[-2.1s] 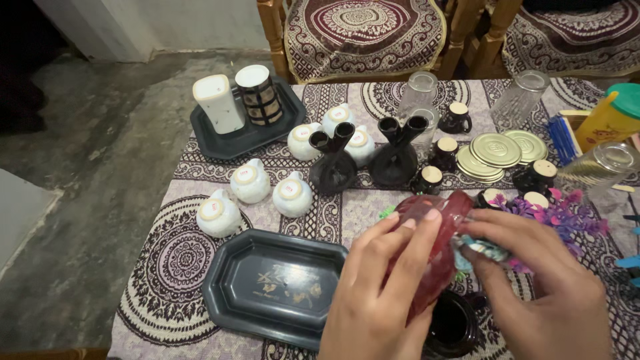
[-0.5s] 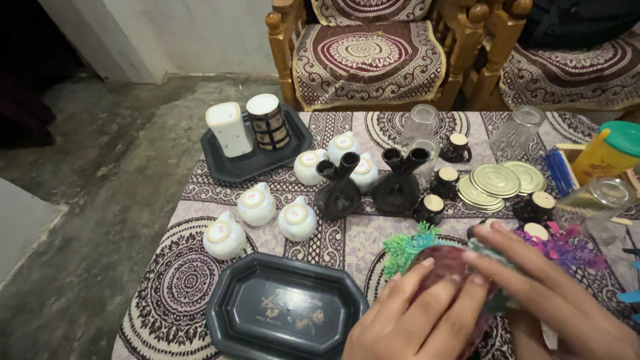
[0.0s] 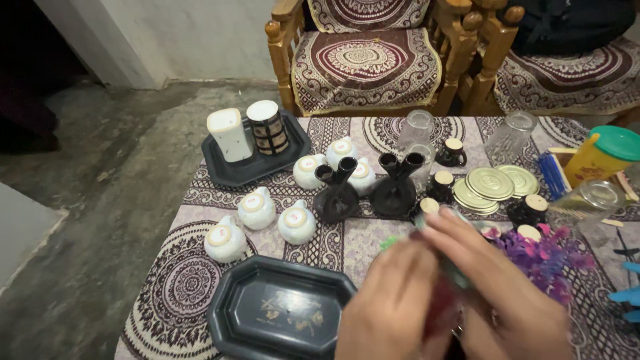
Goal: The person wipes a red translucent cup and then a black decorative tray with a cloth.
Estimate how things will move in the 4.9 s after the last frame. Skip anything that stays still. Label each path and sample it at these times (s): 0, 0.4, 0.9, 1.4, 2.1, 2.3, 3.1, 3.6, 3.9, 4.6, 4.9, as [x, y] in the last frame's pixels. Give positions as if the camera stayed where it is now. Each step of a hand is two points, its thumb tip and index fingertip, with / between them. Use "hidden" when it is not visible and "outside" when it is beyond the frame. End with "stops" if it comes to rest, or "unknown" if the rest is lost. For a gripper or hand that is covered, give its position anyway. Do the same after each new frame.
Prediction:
red translucent cup: [437, 298] [407, 187] [406, 167] [393, 181] [351, 176] [346, 160] [339, 141] [366, 141] [363, 155] [322, 174] [358, 176]
blue and white cloth: [450, 265] [434, 176] [404, 186] [407, 178] [374, 129] [350, 151] [363, 136] [391, 78] [399, 107] [345, 165] [353, 102]
left hand: [453, 307]/[432, 243] [431, 223]/[383, 146] [385, 178]/[372, 142] [390, 197]/[365, 160] [330, 180]/[340, 152] [326, 178]/[340, 164] [311, 170]/[324, 166] [318, 174]/[330, 177] [329, 174]/[327, 155] [280, 158]/[320, 144] [298, 160]/[344, 147]
right hand: [468, 284]/[434, 229] [453, 197]/[431, 149] [411, 221]/[400, 182] [401, 209]/[415, 175] [384, 188]/[371, 134] [356, 213]/[352, 152] [374, 177]/[367, 118] [371, 71]/[356, 76] [369, 104]/[366, 97] [338, 192]/[340, 135] [375, 116]/[356, 101]

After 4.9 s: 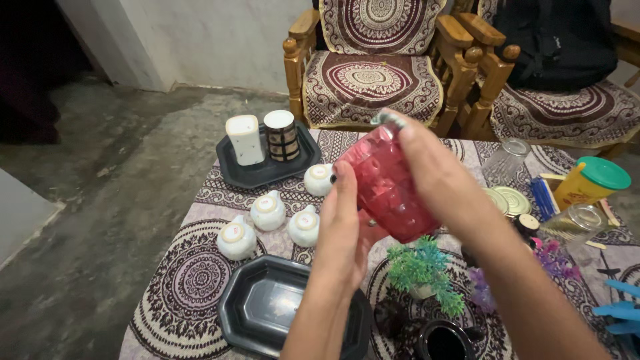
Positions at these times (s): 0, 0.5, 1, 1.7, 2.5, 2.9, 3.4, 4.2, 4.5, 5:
red translucent cup: [388, 185] [391, 188] [372, 193] [368, 192] [390, 191] [391, 194] [385, 198] [413, 207] [436, 213] [403, 204]
blue and white cloth: [388, 120] [384, 128] [380, 135] [398, 166] [413, 141] [441, 167] [457, 173] [471, 185] [466, 178] [402, 187]
left hand: [339, 167]/[375, 159] [341, 165]/[387, 163] [335, 164]/[355, 152] [324, 171]/[341, 157] [350, 167]/[361, 153] [356, 160]/[366, 151] [335, 174]/[363, 167] [410, 189]/[386, 169] [411, 191]/[418, 180] [369, 179]/[399, 173]
right hand: [410, 133]/[388, 119] [414, 131]/[396, 159] [387, 152]/[377, 138] [404, 178]/[409, 149] [417, 151]/[412, 135] [441, 176]/[432, 157] [454, 165]/[432, 155] [465, 161]/[433, 134] [473, 145]/[429, 129] [449, 162]/[418, 142]

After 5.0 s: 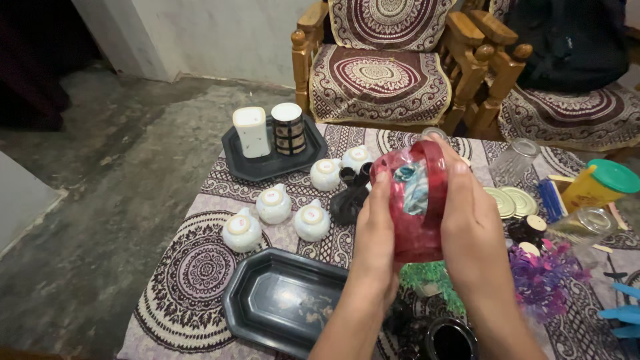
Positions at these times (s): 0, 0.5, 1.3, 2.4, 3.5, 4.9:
blue and white cloth: [413, 187] [419, 200] [448, 199] [465, 157] [443, 176] hidden
left hand: [379, 178]/[409, 173] [377, 176]/[404, 171] [383, 182]/[391, 175] [390, 183]/[397, 181] [380, 177]/[402, 176] [369, 175]/[397, 166]
right hand: [463, 164]/[431, 142] [446, 207]/[445, 196] [465, 224]/[469, 216] [464, 166]/[483, 162] [448, 154]/[455, 150] [442, 192]/[431, 152]

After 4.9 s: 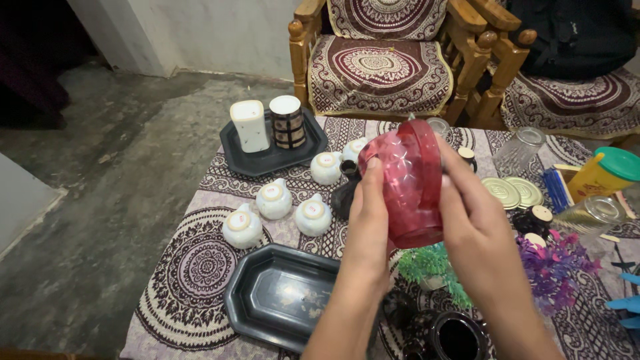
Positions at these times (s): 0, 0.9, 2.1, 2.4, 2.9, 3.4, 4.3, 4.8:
red translucent cup: [408, 187] [442, 222] [453, 208] [435, 226] [411, 202] [391, 200] [442, 233] [414, 208]
blue and white cloth: hidden [467, 144] [500, 149] [452, 168] [418, 206] [391, 222] [467, 164] [470, 188]
left hand: [367, 165]/[396, 156] [422, 172]/[443, 176] [373, 179]/[403, 187] [387, 179]/[387, 187] [364, 169]/[412, 163] [345, 190]/[399, 179] [436, 193]/[442, 185] [421, 190]/[414, 159]
right hand: [442, 181]/[431, 140] [466, 146]/[464, 172] [507, 143]/[484, 155] [470, 155]/[451, 161] [438, 189]/[419, 145] [406, 258]/[366, 212] [493, 156]/[486, 140] [450, 181]/[426, 218]

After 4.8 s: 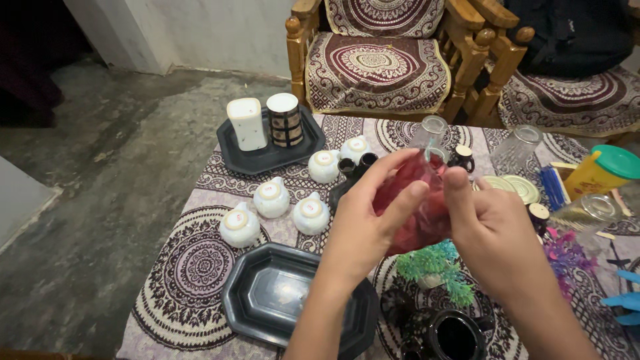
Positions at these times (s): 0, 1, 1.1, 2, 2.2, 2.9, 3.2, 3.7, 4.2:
red translucent cup: [416, 205] [425, 214] [427, 216] [439, 218] [426, 222] [419, 233] [411, 228] [417, 233] [420, 230]
blue and white cloth: [473, 184] [477, 224] hidden hidden hidden hidden hidden hidden hidden
left hand: [424, 186]/[416, 156] [412, 186]/[418, 171] [419, 189]/[426, 171] [430, 196]/[393, 139] [385, 182]/[398, 191] [376, 183]/[394, 194] [363, 177]/[387, 186] stops
right hand: [452, 177]/[428, 215] [489, 209]/[447, 210] [457, 240]/[442, 231] [436, 277]/[415, 251] [414, 275]/[399, 239] [440, 269]/[428, 264] [461, 248]/[433, 225] [398, 272]/[370, 248] [400, 244]/[377, 205]

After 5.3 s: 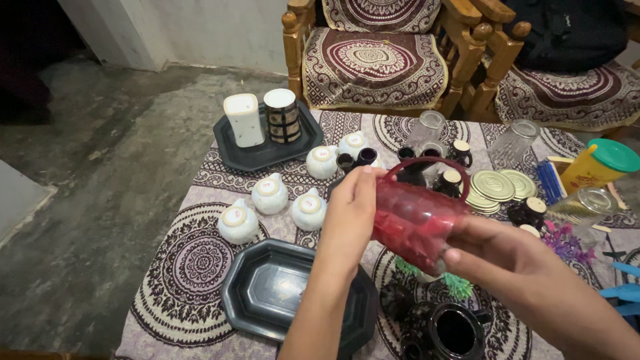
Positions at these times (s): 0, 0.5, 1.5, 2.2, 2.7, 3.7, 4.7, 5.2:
red translucent cup: [418, 222] [448, 225] [419, 236] [414, 212] [429, 212] [430, 233] [416, 207] [433, 220]
left hand: [368, 171]/[392, 179] [379, 160]/[414, 172] [406, 206]/[406, 186] [391, 187]/[383, 154] [390, 173]/[403, 155] [399, 188]/[405, 180] [368, 175]/[367, 159] [416, 202]/[433, 158]
right hand: [448, 256]/[438, 228] [432, 280]/[436, 214] [401, 296]/[392, 255] [435, 245]/[416, 217] [423, 253]/[408, 214] [411, 255]/[399, 207] [436, 249]/[429, 212] [456, 263]/[449, 235]

